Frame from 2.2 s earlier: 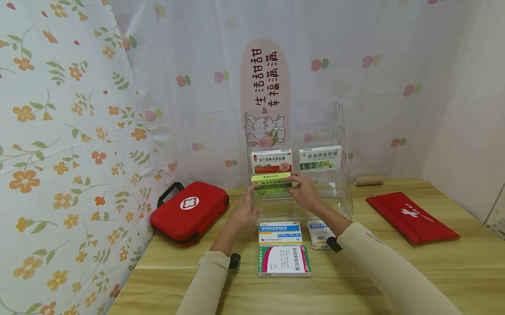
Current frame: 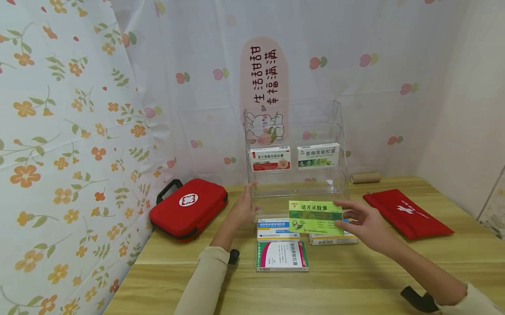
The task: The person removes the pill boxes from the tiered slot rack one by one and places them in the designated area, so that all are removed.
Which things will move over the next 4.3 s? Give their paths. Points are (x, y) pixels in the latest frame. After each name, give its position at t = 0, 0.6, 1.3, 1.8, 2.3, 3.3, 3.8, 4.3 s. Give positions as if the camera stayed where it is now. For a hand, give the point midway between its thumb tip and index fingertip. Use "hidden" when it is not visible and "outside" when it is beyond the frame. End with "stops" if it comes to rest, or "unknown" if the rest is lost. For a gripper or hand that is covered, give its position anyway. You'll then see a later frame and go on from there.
yellow-green pill box: (316, 218) (333, 242) (340, 255) (340, 258) stops
right hand: (339, 214) (354, 235) (358, 246) (359, 249) (359, 251) (359, 248) (355, 225) (349, 197)

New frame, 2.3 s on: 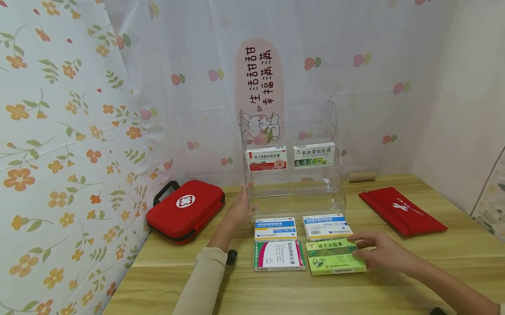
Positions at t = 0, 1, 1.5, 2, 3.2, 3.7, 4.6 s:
right hand: (355, 248) (355, 246) (351, 223) (344, 195) (327, 156) (323, 149) (319, 150)

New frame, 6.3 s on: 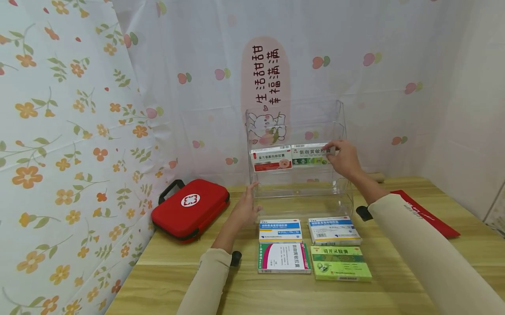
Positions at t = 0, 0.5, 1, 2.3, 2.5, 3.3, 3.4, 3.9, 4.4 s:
white and green pill box: (312, 155) (312, 153) (312, 146) (309, 153) (309, 162) (306, 195) (306, 199) (300, 229) (296, 261)
right hand: (329, 153) (331, 149) (331, 143) (330, 153) (330, 162) (327, 198) (327, 202) (321, 228) (313, 255)

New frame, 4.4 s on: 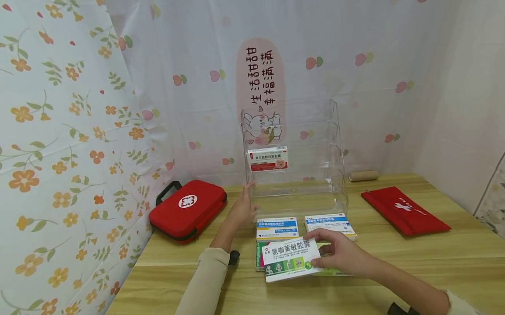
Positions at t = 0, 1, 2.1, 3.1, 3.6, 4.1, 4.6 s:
white and green pill box: (292, 258) (285, 284) stops
right hand: (309, 251) (302, 281) (304, 289) (305, 289) (307, 269) (306, 242) (306, 216)

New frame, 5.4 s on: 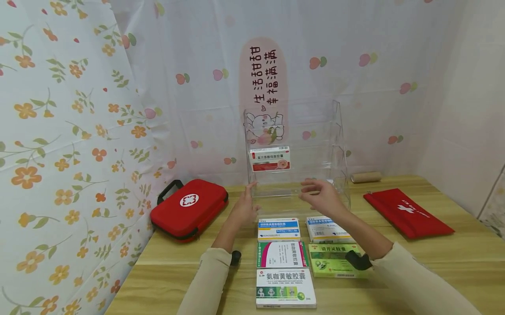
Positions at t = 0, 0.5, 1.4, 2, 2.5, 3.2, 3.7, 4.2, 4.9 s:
white and red pill box: (271, 159) (271, 159) (270, 158) (270, 159) (269, 157) (270, 154) (271, 151) (277, 149) (284, 172)
right hand: (304, 189) (300, 177) (290, 163) (284, 159) (282, 156) (281, 153) (283, 152) (289, 151) (306, 171)

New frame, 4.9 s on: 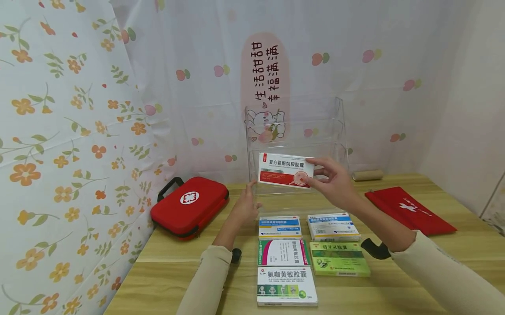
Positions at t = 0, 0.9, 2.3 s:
white and red pill box: (286, 170) (310, 218) (353, 293)
right hand: (308, 170) (337, 215) (378, 284)

